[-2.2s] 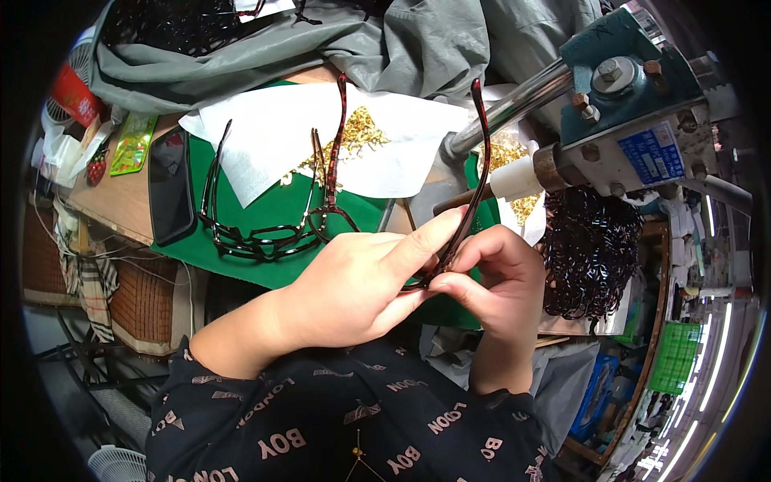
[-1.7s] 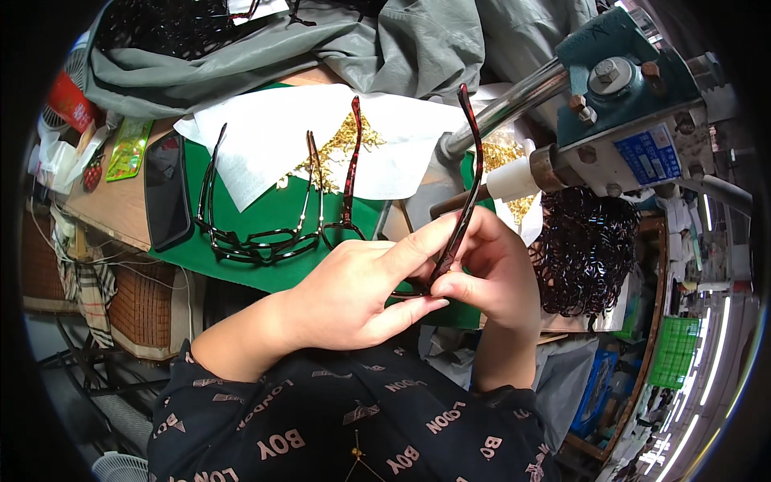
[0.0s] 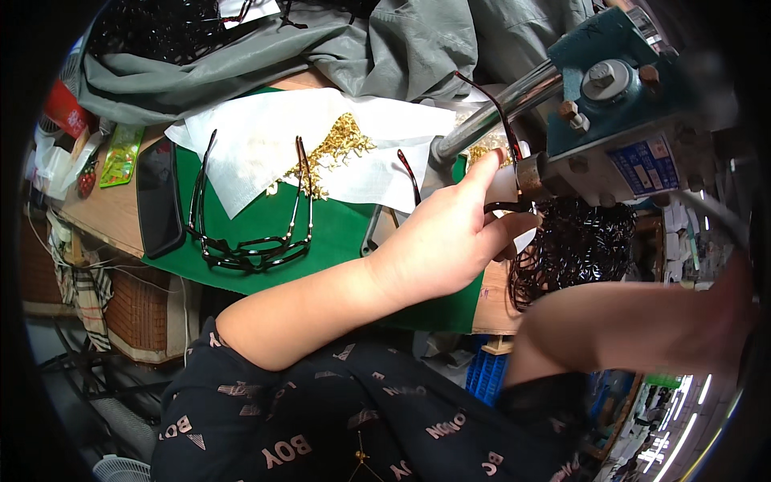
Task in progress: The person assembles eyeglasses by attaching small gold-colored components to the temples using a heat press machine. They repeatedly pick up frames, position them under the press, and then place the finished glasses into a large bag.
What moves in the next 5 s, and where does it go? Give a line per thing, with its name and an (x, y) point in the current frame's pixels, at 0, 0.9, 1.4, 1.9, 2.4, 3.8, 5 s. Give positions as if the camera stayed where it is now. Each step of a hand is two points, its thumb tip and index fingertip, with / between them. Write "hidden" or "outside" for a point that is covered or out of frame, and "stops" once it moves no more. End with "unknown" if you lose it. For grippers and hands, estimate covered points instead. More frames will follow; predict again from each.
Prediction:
red tortoiseshell eyeglass frame: (476, 199) (260, 232) (253, 182) hidden hidden hidden hidden
red tortoiseshell eyeglass frame: hidden hidden hidden (267, 27) (266, 46) (317, 107) (327, 110)
stack of dark eyeglass frames: (251, 245) (251, 245) (248, 193) (223, 183) stops
grey sack of eyeglass frames: (518, 36) (518, 36) (518, 36) (518, 36) (518, 36) (552, 15) (548, 30)
left hand: (524, 224)/(516, 157) (313, 274)/(307, 224) (268, 220)/(258, 144) (253, 37)/(246, 36) (207, 91)/(214, 81) (269, 154)/(275, 136) (281, 150)/(285, 141)

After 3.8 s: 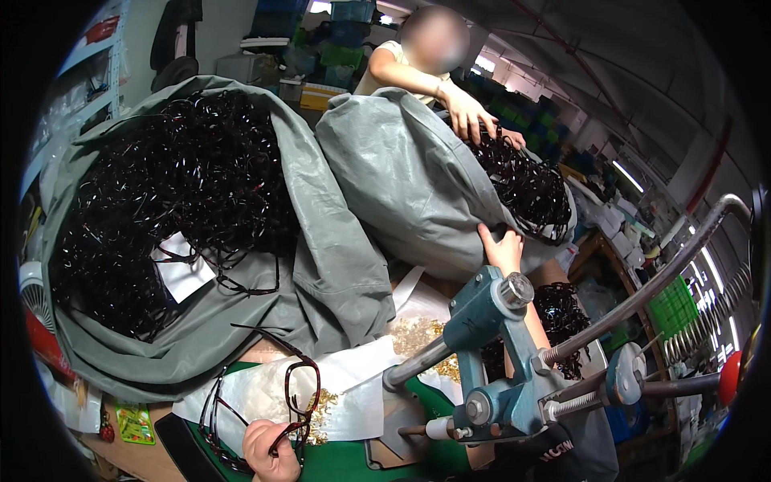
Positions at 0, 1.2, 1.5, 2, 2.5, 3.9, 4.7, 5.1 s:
red tortoiseshell eyeglass frame: (295, 392) (302, 389) (311, 390) (316, 395) (319, 424) (231, 457) (271, 470) (324, 458)
grey sack of eyeglass frames: (440, 181) (440, 190) (440, 187) (434, 184) (416, 195) stops
small gold ornament: hidden hidden hidden hidden hidden (318, 423) (333, 424) (364, 468)
left hand: (280, 436)/(277, 423) (286, 430)/(284, 421) (299, 430)/(296, 422) (305, 428)/(305, 421) (289, 446)/(295, 432) outside/(259, 463) outside/(295, 456) outside/(346, 442)
right hand: (486, 236)/(508, 234) (551, 188)/(550, 197) (519, 164)/(540, 190) (485, 173)/(509, 166) (528, 274)/(535, 254) (327, 434)/(326, 425) (338, 427)/(337, 419) (368, 470)/(363, 464)

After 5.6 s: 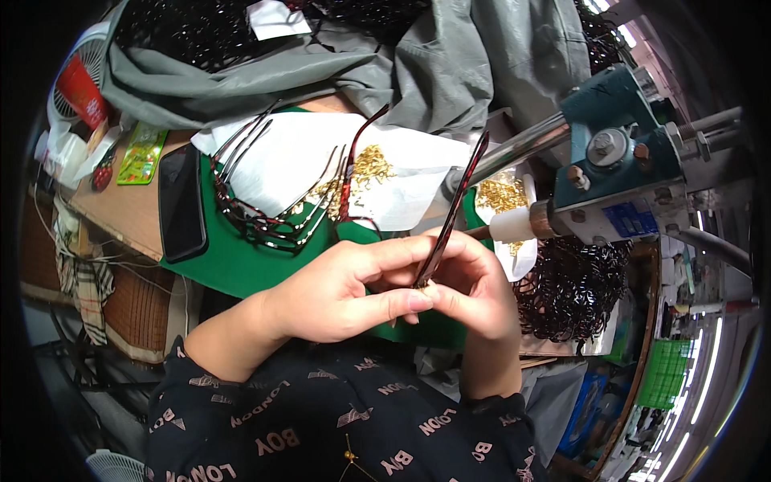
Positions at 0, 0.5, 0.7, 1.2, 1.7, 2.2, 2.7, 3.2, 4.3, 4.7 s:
red tortoiseshell eyeglass frame: (404, 235) (431, 240) (450, 241) (488, 227) (497, 218) (402, 234) (343, 207) (350, 207) (400, 240) (403, 238)
small gold ornament: (425, 286) (450, 287) (454, 257) (516, 243) hidden hidden hidden hidden hidden hidden
left hand: (422, 305)/(447, 242) (447, 298)/(474, 247) (455, 268)/(472, 226) (521, 270)/(523, 198) (537, 250)/(541, 202) (423, 221)/(434, 177) (366, 240)/(357, 185) (385, 266)/(369, 247) (429, 329)/(453, 259) (425, 320)/(450, 247)
right hand: (419, 294)/(416, 256) (456, 295)/(444, 270) (471, 290)/(465, 254) (506, 259)/(491, 252) unknown

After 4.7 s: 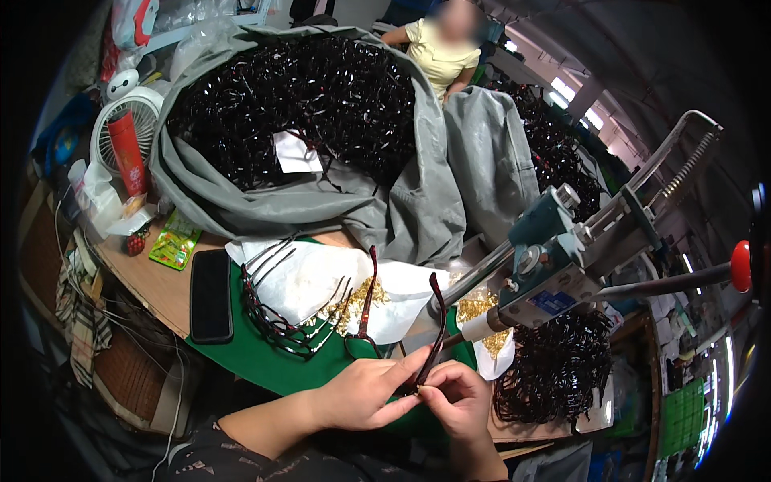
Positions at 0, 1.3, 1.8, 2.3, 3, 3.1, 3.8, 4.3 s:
red tortoiseshell eyeglass frame: (395, 343) (453, 337) (459, 330) (320, 380) (293, 323) hidden hidden hidden
red tortoiseshell eyeglass frame: hidden hidden hidden hidden hidden hidden (291, 176) (237, 214)
press lever with red knob: (677, 283) (677, 283) (663, 280) (648, 277) stops
small gold ornament: (418, 388) (476, 333) hidden hidden hidden hidden hidden hidden
left hand: (414, 401)/(430, 344) (478, 357)/(477, 302) (486, 346)/(482, 301) (360, 394)/(342, 361) (235, 173)/(236, 169) (222, 172)/(222, 172) (271, 183)/(269, 173) (204, 211)/(216, 197)
right hand: (421, 390)/(431, 385) (477, 365)/(480, 345) unknown

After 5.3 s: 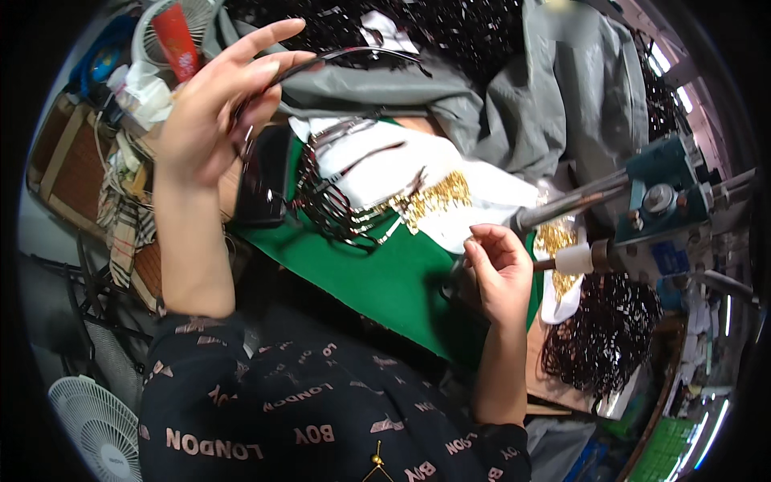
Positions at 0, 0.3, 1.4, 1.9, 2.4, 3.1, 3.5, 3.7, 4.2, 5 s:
red tortoiseshell eyeglass frame: (275, 151) (316, 244) (471, 295) (548, 259) (552, 256) (422, 238) (403, 231) (421, 237) (460, 278) (455, 280)
press lever with red knob: (729, 283) (729, 283) (729, 283) (729, 283) (694, 315) (717, 279) stops
small gold ornament: (471, 239) (498, 288) (480, 335) (578, 275) hidden hidden hidden hidden hidden hidden
small gold ornament: hidden hidden hidden hidden hidden hidden (563, 271) (562, 272) (561, 276) (486, 316)
left hand: (265, 62)/(298, 29) (228, 134)/(274, 102) (475, 349)/(504, 287) (579, 296)/(585, 229) (589, 286)/(598, 229) (411, 190)/(395, 142) (417, 267)/(430, 241) (438, 278)/(455, 238) (462, 332)/(496, 260) (468, 329)/(503, 259)
right hand: (469, 244)/(474, 232) (498, 290)/(499, 282) (490, 331)/(511, 319) (573, 298)/(567, 278) unknown

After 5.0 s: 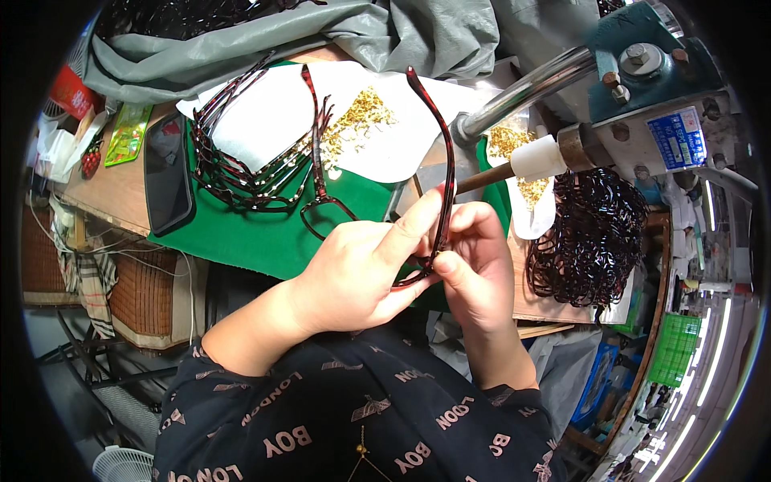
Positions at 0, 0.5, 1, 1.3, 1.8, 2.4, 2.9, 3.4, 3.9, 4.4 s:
red tortoiseshell eyeglass frame: (379, 223) (496, 190) (513, 165) (472, 177) (233, 211) (231, 206) (240, 214) hidden hidden hidden
stack of dark eyeglass frames: (243, 181) (243, 181) (243, 181) (243, 181) (243, 181) (224, 174) (220, 186) (232, 164) (505, 373) (615, 257)
press lever with red knob: (732, 183) (732, 183) (733, 203) (736, 214) hidden hidden hidden hidden hidden hidden
small gold ornament: (436, 257) (539, 197) hidden hidden hidden hidden hidden hidden hidden hidden
left hand: (422, 275)/(439, 180) (535, 237)/(530, 142) (579, 194)/(560, 151) (552, 229)/(530, 140) (306, 228)/(285, 180) (255, 221)/(269, 200) (234, 230)/(276, 205) (197, 166)/(223, 134) (225, 301)/(239, 180) (266, 242)/(285, 182)
right hand: (431, 256)/(442, 239) (549, 215)/(533, 212) unknown

